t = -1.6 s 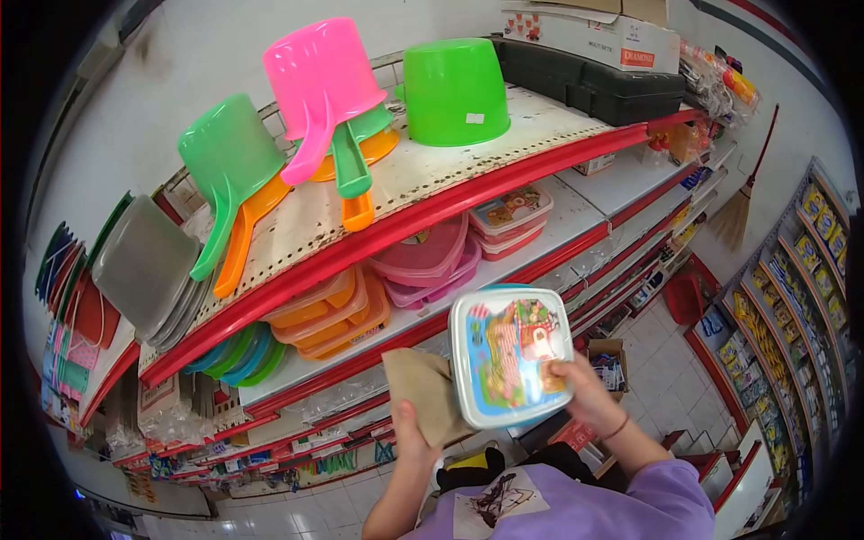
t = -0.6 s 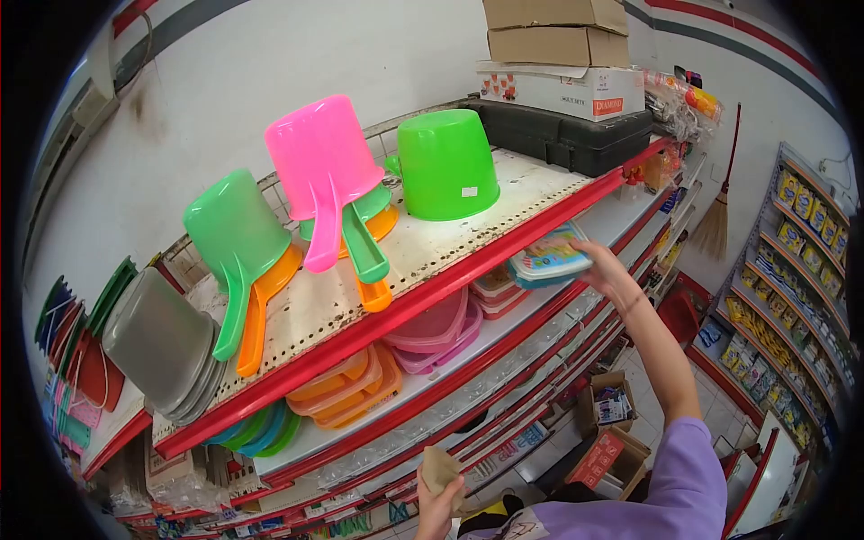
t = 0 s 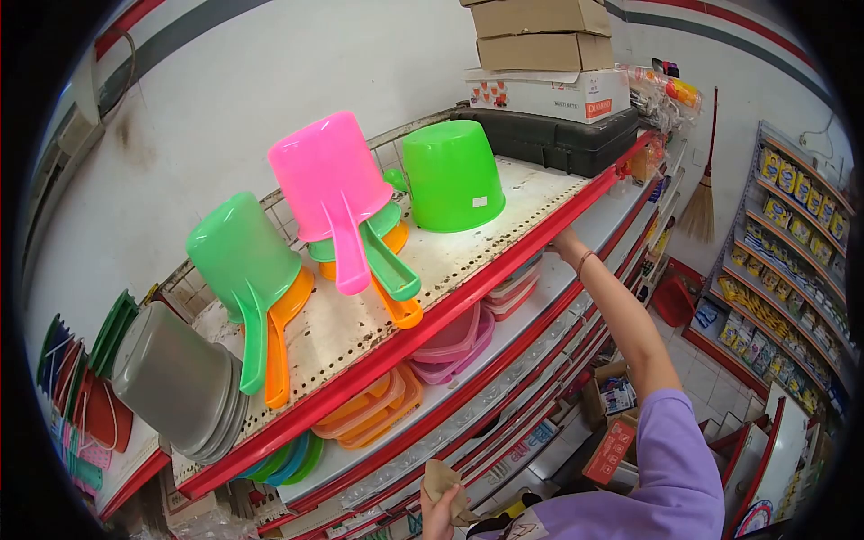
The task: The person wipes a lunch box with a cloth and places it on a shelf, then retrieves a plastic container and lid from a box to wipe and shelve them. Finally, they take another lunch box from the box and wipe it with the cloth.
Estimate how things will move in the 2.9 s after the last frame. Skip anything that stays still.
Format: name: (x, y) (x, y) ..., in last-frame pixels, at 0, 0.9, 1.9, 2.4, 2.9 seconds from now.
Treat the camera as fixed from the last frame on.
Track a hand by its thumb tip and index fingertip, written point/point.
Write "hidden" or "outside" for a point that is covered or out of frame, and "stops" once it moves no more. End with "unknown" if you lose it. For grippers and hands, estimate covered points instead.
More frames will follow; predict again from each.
beige cloth: (444, 489) (446, 491) (613, 483) (591, 480) (600, 485)
left hand: (457, 487)/(432, 469) (455, 484)/(445, 469) (621, 487)/(625, 469) (601, 486)/(603, 468) (595, 493)/(606, 478)
right hand: (536, 216)/(537, 212) outside outside outside outside

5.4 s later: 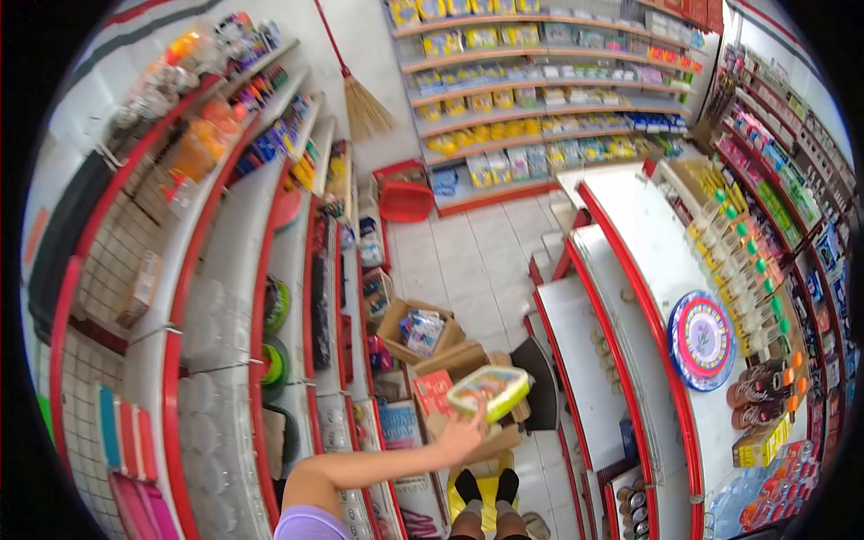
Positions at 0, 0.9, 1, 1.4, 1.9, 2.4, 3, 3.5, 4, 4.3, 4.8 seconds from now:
yellow-green lunch box with picture lid: (489, 393) outside outside outside hidden hidden hidden hidden hidden hidden hidden
left hand: (470, 436)/(486, 421) outside outside outside unknown
right hand: outside/(537, 539) (457, 519)/(444, 520) (408, 537)/(399, 535) outside outside outside/(168, 528) outside outside outside outside unknown

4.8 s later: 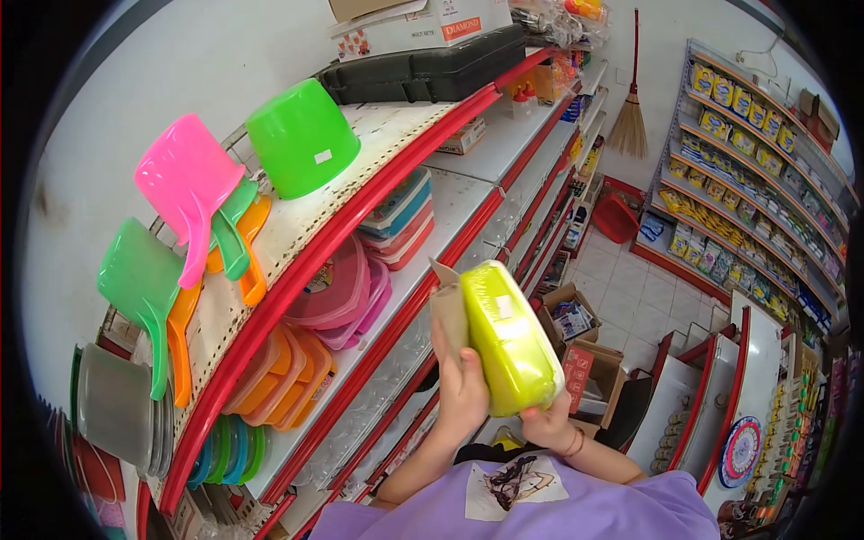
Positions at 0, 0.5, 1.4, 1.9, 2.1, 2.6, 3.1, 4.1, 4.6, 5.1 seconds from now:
beige cloth: (448, 313) (516, 363) (460, 329) (485, 311) (533, 340) (524, 377) (421, 362) (485, 368) (402, 349) (433, 374)
yellow-green lunch box with picture lid: (510, 337) (550, 294) (511, 356) (530, 323) (520, 311) (495, 316) (499, 346) (487, 434) (478, 338) (530, 219)
left hand: (478, 353)/(461, 315) (493, 386)/(504, 347) (468, 348)/(453, 319) (500, 340)/(490, 305) (549, 368)/(549, 334) (535, 405)/(534, 388) (403, 393)/(411, 342) (466, 396)/(498, 365) (432, 376)/(424, 346) (447, 382)/(423, 366)
right hand: (525, 406)/(528, 356) (569, 352)/(566, 313) (559, 343)/(537, 342) (591, 332)/(568, 317) (583, 331)/(556, 319) (547, 331)/(515, 325) (552, 355)/(518, 344) (508, 416)/(490, 394) (573, 371)/(531, 360) (561, 233)/(566, 225)

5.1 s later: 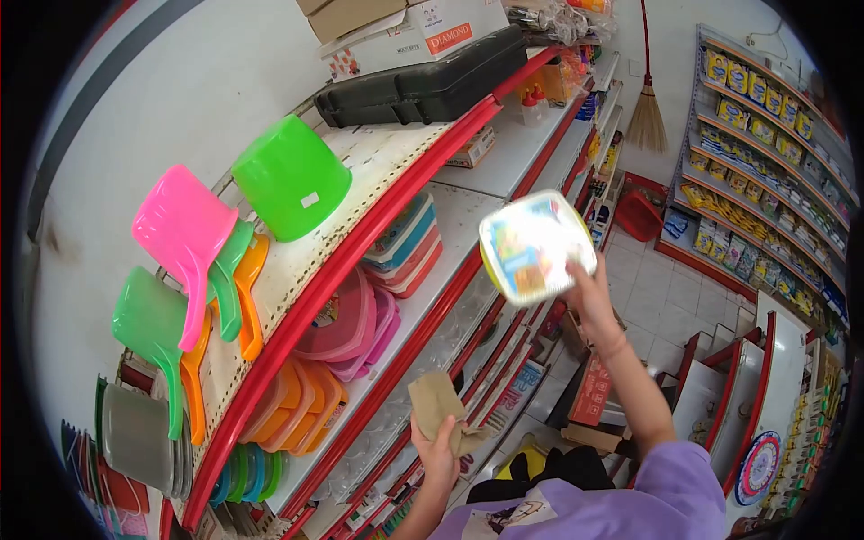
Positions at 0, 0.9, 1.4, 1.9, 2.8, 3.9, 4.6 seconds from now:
beige cloth: (439, 408) (438, 448) (457, 392) (638, 417) (600, 436) (588, 399) (573, 397)
yellow-green lunch box with picture lid: (537, 247) (454, 203) (454, 202) (454, 202) (454, 202) hidden hidden
large clear lidded plastic container: hidden hidden hidden hidden (655, 416) (615, 413) (637, 423)
left hand: (452, 417)/(429, 399) (436, 452)/(432, 441) (443, 396)/(454, 380) (593, 412)/(587, 376) (600, 428)/(604, 428) (594, 399)/(599, 395) (576, 397)/(578, 394)
right hand: (571, 260)/(578, 248) (461, 188)/(476, 188) (484, 378)/(479, 373) (639, 423)/(638, 408) (634, 471)/(633, 469) (610, 419)/(621, 416) (637, 449)/(647, 446)

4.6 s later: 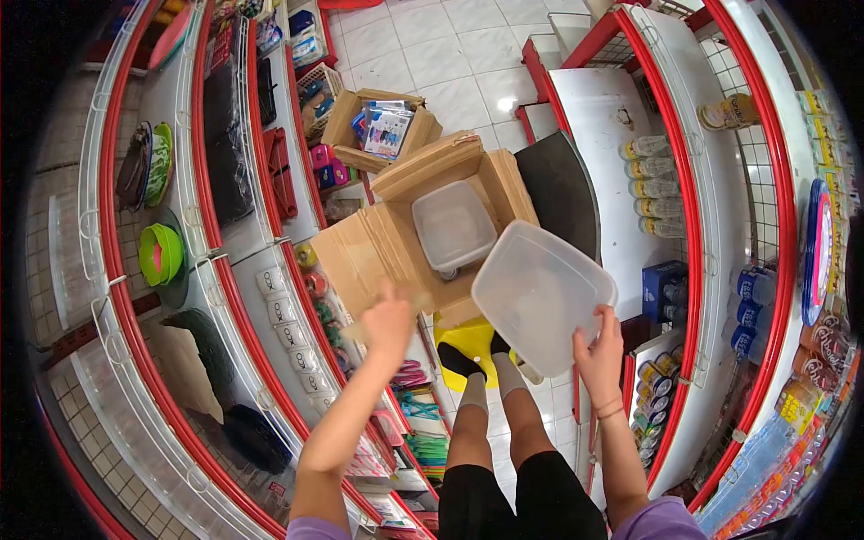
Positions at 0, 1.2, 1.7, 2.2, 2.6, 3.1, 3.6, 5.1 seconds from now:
beige cloth: (391, 310) (449, 271) (446, 264) (459, 270) (458, 264) (455, 250) (466, 317) hidden
red lunch box with picture lid: hidden (434, 235) (434, 235) (429, 242) (431, 236) (427, 224) (451, 258) hidden
large clear lidded plastic container: (543, 297) (575, 295) (571, 290) (558, 286) (555, 288) (557, 291) (569, 265) hidden
left hand: (396, 309)/(396, 296) (448, 261)/(449, 264) (441, 256)/(448, 252) (446, 249)/(446, 250) (436, 241)/(434, 249) (433, 227)/(424, 243) (458, 292)/(429, 271) unknown
right hand: (581, 330)/(597, 309) (606, 354)/(628, 332) (606, 351)/(627, 330) (591, 349)/(612, 325) (592, 350)/(613, 327) (592, 354)/(613, 332) (601, 320)/(623, 290) unknown

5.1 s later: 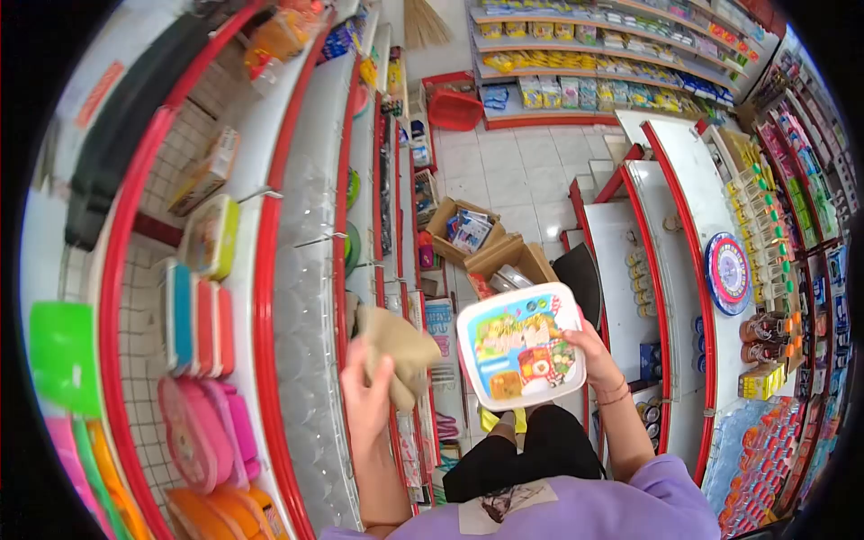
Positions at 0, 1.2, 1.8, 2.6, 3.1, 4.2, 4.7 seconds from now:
beige cloth: (396, 351) (393, 410) (441, 463) (499, 462) (380, 532) (316, 472) (384, 446)
red lunch box with picture lid: (521, 346) (395, 426) (428, 377) (438, 337) (416, 384) (460, 432) (506, 320)
left hand: (396, 358)/(384, 328) (451, 428)/(405, 388) (483, 456)/(444, 434) (526, 454)/(532, 443) (420, 501)/(358, 499) (394, 509)/(338, 421) (417, 442)/(380, 429)
right hand: (563, 334)/(546, 309) (504, 401)/(440, 358) (552, 358)/(484, 320) (575, 298)/(486, 294) (493, 381)/(435, 363) (563, 345)/(463, 349) (638, 291)/(549, 247)

